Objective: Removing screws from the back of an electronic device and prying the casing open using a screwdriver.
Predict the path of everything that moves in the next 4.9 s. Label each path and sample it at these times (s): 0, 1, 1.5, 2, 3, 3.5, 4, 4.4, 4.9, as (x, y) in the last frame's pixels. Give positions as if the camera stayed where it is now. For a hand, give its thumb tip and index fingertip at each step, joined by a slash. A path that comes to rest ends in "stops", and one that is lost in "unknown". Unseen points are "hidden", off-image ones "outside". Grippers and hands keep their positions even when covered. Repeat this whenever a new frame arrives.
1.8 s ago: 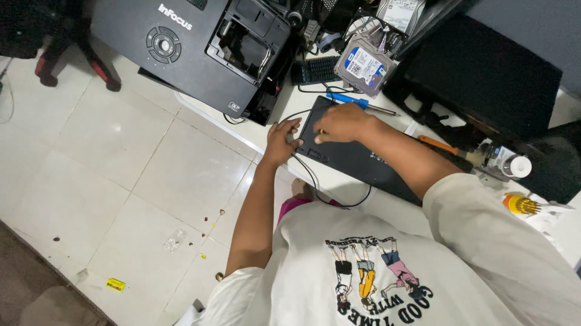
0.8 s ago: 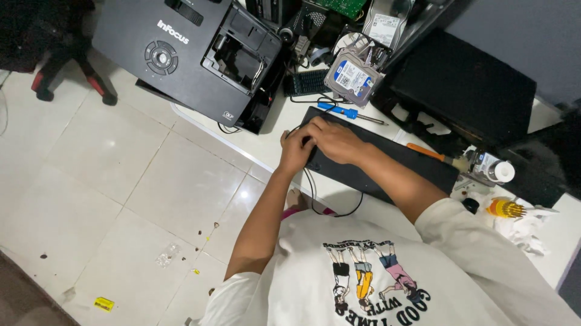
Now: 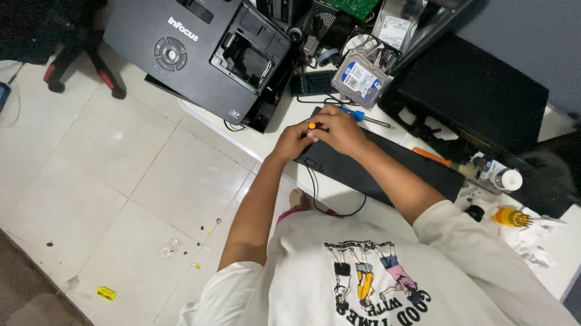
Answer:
orange and black screwdriver: (312, 126) (323, 137) (329, 135) (327, 133) (328, 136) (324, 139) (331, 131) (322, 137) (325, 139)
black keyboard cable: (311, 176) (303, 175) (300, 177) (288, 182) (277, 174) stops
left hand: (320, 137)/(319, 132) (297, 131)/(298, 130) (295, 137)/(291, 139) (289, 152)/(287, 152) (299, 145)/(301, 136) (310, 142)/(312, 128) (330, 141)/(329, 127) (324, 143)/(325, 136) (321, 144)/(321, 143)
right hand: (310, 133)/(309, 122) (324, 133)/(312, 137) (338, 130)/(329, 130) (336, 127)/(325, 129) (337, 133)/(326, 135) (330, 136)/(318, 136) (328, 134)/(328, 129) (321, 140)/(321, 132) (322, 142)/(319, 136)

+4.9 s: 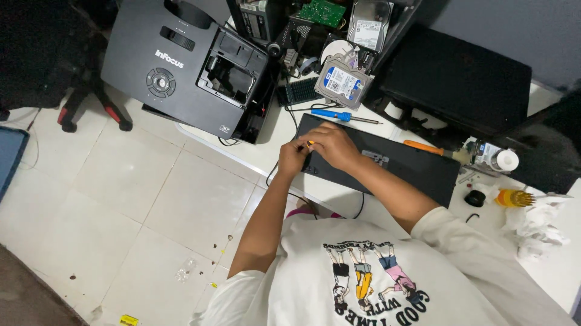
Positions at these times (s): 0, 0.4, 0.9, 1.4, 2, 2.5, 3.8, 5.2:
orange and black screwdriver: (310, 143) (311, 141) (312, 143) (304, 147) (309, 144) (327, 137) (402, 158) (301, 157)
left hand: (311, 149)/(311, 148) (311, 147)/(311, 143) (309, 148)/(310, 144) (305, 151)/(305, 143) (309, 149)/(307, 143) (308, 149)/(309, 145) (358, 164)/(362, 160) (295, 170)/(290, 153)
right hand: (308, 147)/(304, 142) (306, 147)/(304, 138) (302, 147)/(302, 141) (305, 146)/(299, 147) (312, 143)/(307, 141) (331, 136)/(327, 131) (415, 158)/(416, 152) (304, 156)/(301, 148)

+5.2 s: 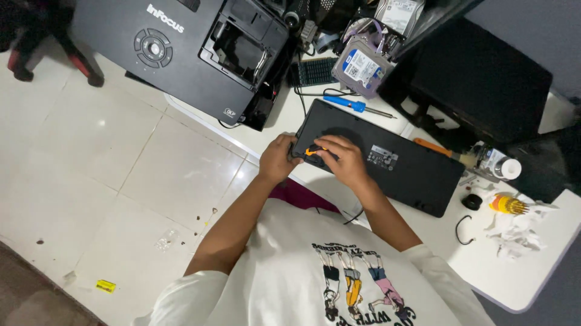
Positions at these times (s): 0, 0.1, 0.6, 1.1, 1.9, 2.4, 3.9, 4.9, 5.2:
orange and black screwdriver: (314, 151) (319, 148) (411, 135) (427, 158) (329, 153) (317, 153) (309, 154) stops
left hand: (301, 160)/(296, 141) (304, 160)/(299, 140) (318, 154)/(317, 152) (376, 161)/(377, 157) (304, 165)/(308, 138) (306, 167)/(305, 135) stops
right hand: (317, 151)/(315, 141) (324, 148)/(323, 139) (422, 138)/(428, 130) (440, 165)/(449, 158) (332, 153)/(332, 143) (319, 153)/(319, 144) (313, 155)/(309, 157) (318, 153)/(315, 157) (319, 152)/(316, 151)

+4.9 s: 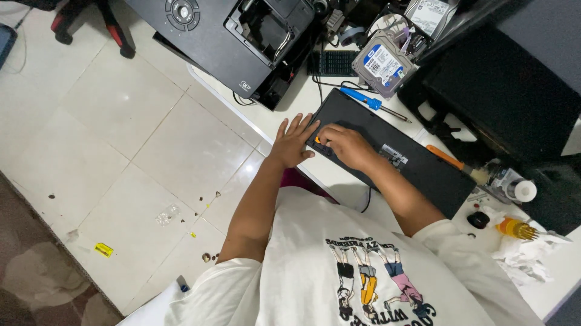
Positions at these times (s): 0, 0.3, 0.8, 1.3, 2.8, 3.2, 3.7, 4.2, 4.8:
orange and black screwdriver: (320, 139) (322, 138) (317, 140) (312, 141) (307, 137) (319, 134) (307, 142) (306, 137) (310, 137)
left hand: (316, 154)/(319, 122) (315, 154)/(319, 122) (315, 155)/(317, 123) (316, 156)/(315, 131) (316, 139)/(318, 138) (318, 143)/(318, 137) (312, 146)/(316, 140) (313, 143)/(319, 135) (315, 143)/(318, 130)
right hand: (327, 142)/(323, 145) (328, 141)/(325, 139) (322, 142)/(306, 143) (311, 143)/(306, 134) (309, 142)/(308, 130) (313, 139)/(316, 132) (311, 147)/(312, 146) (311, 136)/(308, 141) (312, 133)/(306, 131)

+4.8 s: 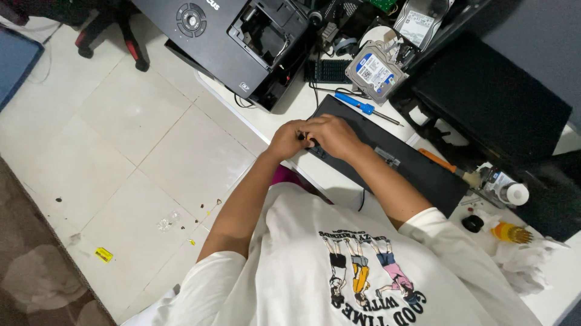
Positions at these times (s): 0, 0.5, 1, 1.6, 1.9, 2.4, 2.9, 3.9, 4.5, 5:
orange and black screwdriver: (304, 136) (300, 137) (301, 141) (308, 132) (312, 133) (323, 136) (346, 135) (456, 115) (451, 145) (412, 170)
left hand: (310, 144)/(313, 132) (307, 147)/(303, 138) (308, 148)/(308, 136) (310, 145)/(311, 134) (309, 145)/(308, 137) (304, 150)/(307, 142) (304, 147)/(304, 144) outside (417, 283)/(412, 286) (333, 169)/(328, 133)
right hand: (306, 132)/(300, 131) (306, 141)/(302, 134) (300, 142)/(297, 138) (305, 135)/(299, 126) (308, 138)/(302, 126) (325, 134)/(317, 121) (355, 136)/(356, 121) (467, 120)/(470, 111) (482, 146)/(477, 143) (409, 174)/(421, 170)

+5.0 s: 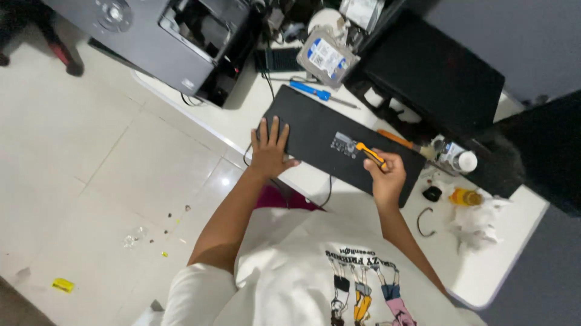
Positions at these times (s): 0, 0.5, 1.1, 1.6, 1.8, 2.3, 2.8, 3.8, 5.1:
orange and black screwdriver: (371, 155) (338, 158) (327, 157) (323, 154) (321, 147) (312, 154) (314, 153) stops
left hand: (297, 163)/(287, 127) (303, 163)/(288, 124) (300, 159)/(287, 124) (300, 158)/(287, 124) (298, 159)/(286, 125) (295, 158)/(286, 124) (298, 157)/(288, 124) (319, 156)/(323, 147) (316, 160)/(319, 148)
right hand: (369, 159)/(380, 154) (340, 160)/(342, 153) (325, 161)/(327, 152) (314, 160)/(316, 155) (313, 151)/(322, 153) (317, 158)/(310, 155) (308, 154)/(303, 142) (319, 150)/(317, 145) (319, 149)/(312, 145)

